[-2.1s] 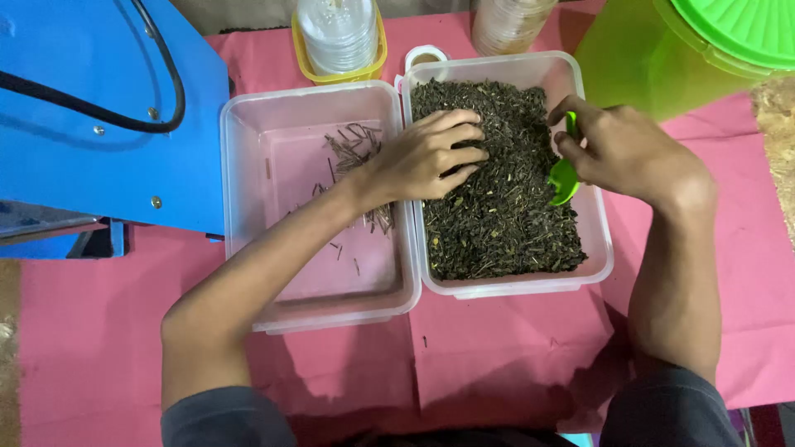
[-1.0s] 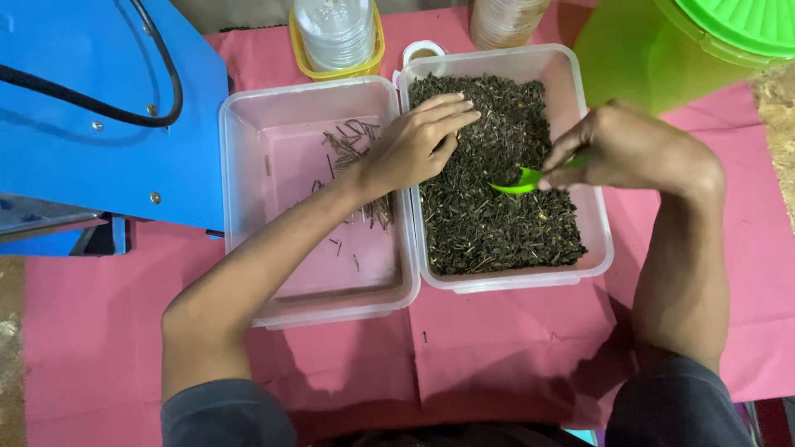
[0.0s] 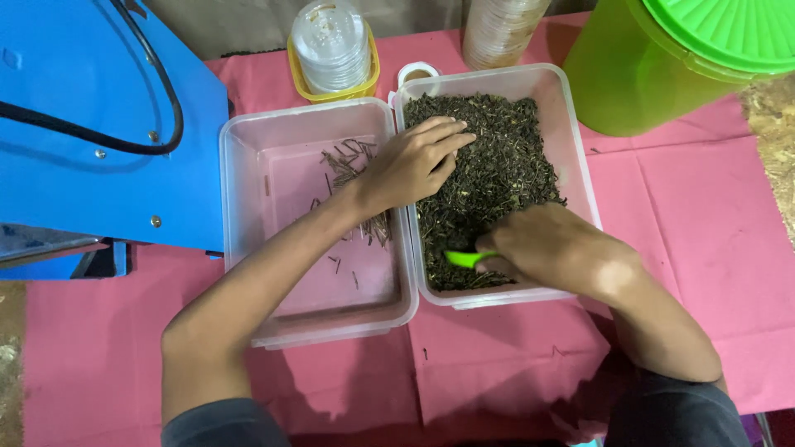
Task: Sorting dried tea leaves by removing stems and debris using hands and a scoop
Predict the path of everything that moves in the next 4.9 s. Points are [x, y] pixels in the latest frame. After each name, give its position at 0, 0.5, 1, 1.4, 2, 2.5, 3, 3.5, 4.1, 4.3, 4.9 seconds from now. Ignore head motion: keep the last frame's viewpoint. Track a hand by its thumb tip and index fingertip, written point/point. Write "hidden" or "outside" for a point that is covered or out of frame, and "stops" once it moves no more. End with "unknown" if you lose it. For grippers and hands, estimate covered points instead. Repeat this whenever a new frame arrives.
green plastic scoop: [477, 260] [498, 211] [468, 266] [463, 207] [492, 216] [503, 222] [506, 147] [532, 215] [499, 192] [497, 187] [494, 150]
left hand: [455, 153]/[476, 135] [455, 154]/[474, 136] [447, 148]/[474, 132] [451, 149]/[472, 134] [456, 147]/[471, 134] [453, 149]/[469, 135] [457, 147]/[470, 126] [467, 171]/[489, 151] [466, 176]/[482, 155] [473, 176]/[483, 148] [457, 150]/[470, 128]
right hand: [485, 264]/[496, 261] [501, 223]/[512, 211] [479, 277]/[474, 263] [463, 213]/[480, 205] [503, 229]/[531, 229] [515, 233]/[510, 221] [515, 149]/[529, 147] [552, 220]/[542, 210] [512, 196]/[506, 179] [511, 191]/[505, 172] [499, 160]/[493, 135]

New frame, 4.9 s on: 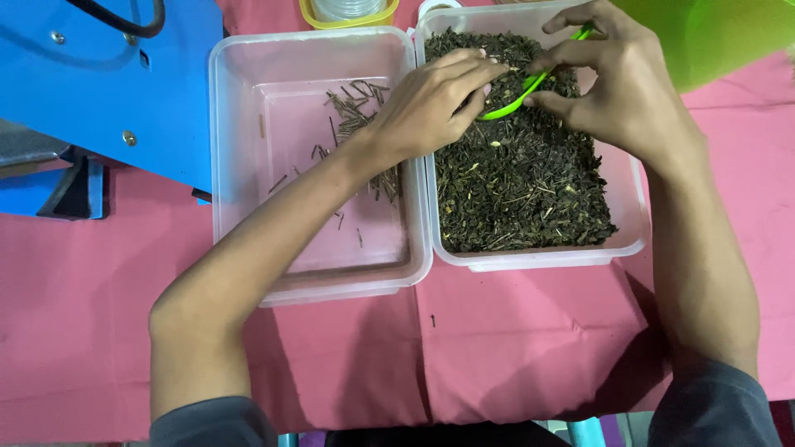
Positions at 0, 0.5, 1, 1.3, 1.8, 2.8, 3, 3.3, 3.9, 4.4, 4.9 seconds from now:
green plastic scoop: [534, 82] [538, 60] [551, 33] [579, 60] [589, 62] [602, 42] stops
left hand: [486, 90]/[504, 64] [480, 90]/[510, 57] [476, 83]/[487, 47] [470, 80]/[487, 45] [481, 90]/[495, 64] [499, 92]/[499, 69] [497, 92]/[499, 70] [496, 92]/[498, 81] [500, 99]/[499, 77] [502, 103]/[500, 89] [489, 82]/[492, 81]
right hand: [536, 100]/[532, 66] [533, 57]/[538, 36] [595, 31]/[549, 7] [616, 56]/[579, 25] [551, 61]/[534, 25] [511, 90]/[514, 77] [504, 96]/[504, 88] [505, 94]/[503, 87] [509, 89]/[508, 80] [498, 98]/[507, 92] [501, 149]/[515, 124]

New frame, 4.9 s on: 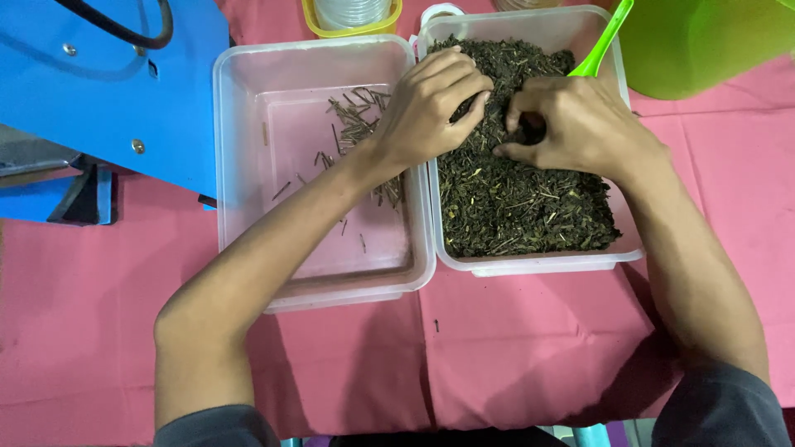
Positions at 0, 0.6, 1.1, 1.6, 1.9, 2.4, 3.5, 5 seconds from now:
left hand: [489, 88]/[492, 87] [506, 105]/[501, 85] [497, 106]/[497, 103] [493, 96]/[496, 91] [490, 93]/[494, 91] [486, 90]/[491, 81] [492, 92]/[493, 90] [494, 99]/[499, 92]
right hand: [501, 155]/[516, 129] [509, 99]/[511, 93] [495, 115]/[510, 103] [507, 111]/[507, 95] [518, 91]/[519, 81] [491, 166]/[478, 147] [491, 165]/[484, 142] [506, 95]/[511, 91]

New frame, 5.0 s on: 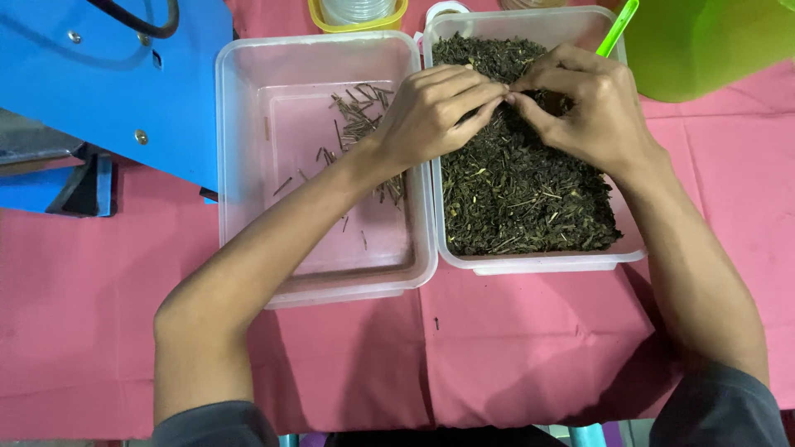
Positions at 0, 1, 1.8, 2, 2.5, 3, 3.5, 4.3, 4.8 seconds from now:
green plastic scoop: [606, 46] [606, 46] [606, 46] [583, 80] [597, 46] [575, 56] [585, 40] [570, 40] [573, 90]
left hand: [499, 97]/[505, 90] [510, 100]/[511, 89] [427, 124]/[430, 96] [452, 141]/[454, 119] [490, 105]/[505, 108] [518, 95]/[535, 75] [474, 58]/[482, 19] [512, 101]/[526, 65] [518, 137]/[535, 70]
right hand: [512, 93]/[517, 89] [515, 102]/[521, 95] [451, 93]/[442, 70] [574, 38]/[566, 18] [574, 53]/[588, 33] [567, 64]/[577, 50] [578, 47]/[587, 44] [565, 54]/[582, 39] [570, 97]/[574, 81]

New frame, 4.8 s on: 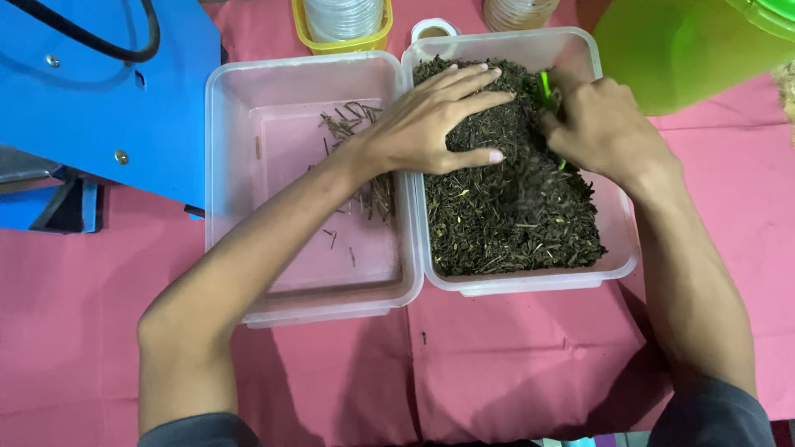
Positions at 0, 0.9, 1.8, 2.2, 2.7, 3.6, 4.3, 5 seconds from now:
green plastic scoop: [551, 114] [554, 77] [566, 148] [557, 115] [548, 73] [579, 157] [536, 103] [478, 255]
left hand: [500, 159]/[515, 93] [499, 162]/[515, 84] [499, 159]/[514, 87] [500, 166]/[516, 79] [460, 100]/[496, 64] [486, 130]/[494, 113] [454, 109]/[496, 79] [464, 111]/[495, 89]
right hand: [551, 118]/[555, 102] [571, 86]/[561, 71] [561, 137]/[561, 108] [571, 91]/[579, 67] [552, 50]/[586, 48] [587, 126]/[597, 90] [550, 80]/[573, 62] [492, 267]/[474, 261]

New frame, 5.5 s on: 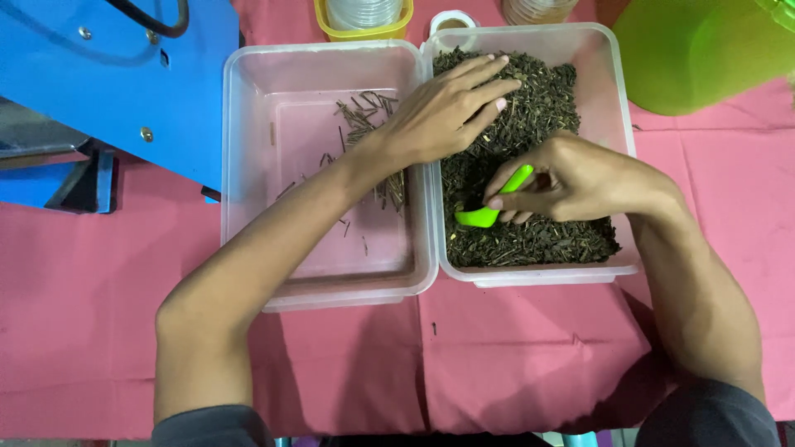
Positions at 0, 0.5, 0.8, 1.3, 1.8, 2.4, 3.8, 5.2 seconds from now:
green plastic scoop: [496, 202] [529, 150] [558, 113] [510, 184] [514, 158] [553, 116] [623, 151] [580, 113]
left hand: [499, 104]/[521, 79] [499, 107]/[521, 81] [486, 85]/[504, 50] [495, 95]/[512, 75] [502, 110]/[519, 100] [498, 99]/[516, 76] [493, 101]/[509, 79] [506, 111]/[517, 92]
right hand: [499, 215]/[482, 203] [523, 153]/[521, 146] [556, 106]/[561, 109] [517, 196]/[501, 183] [516, 168]/[508, 157] [551, 116]/[553, 111] [633, 154]/[614, 157] [579, 102]/[596, 98]

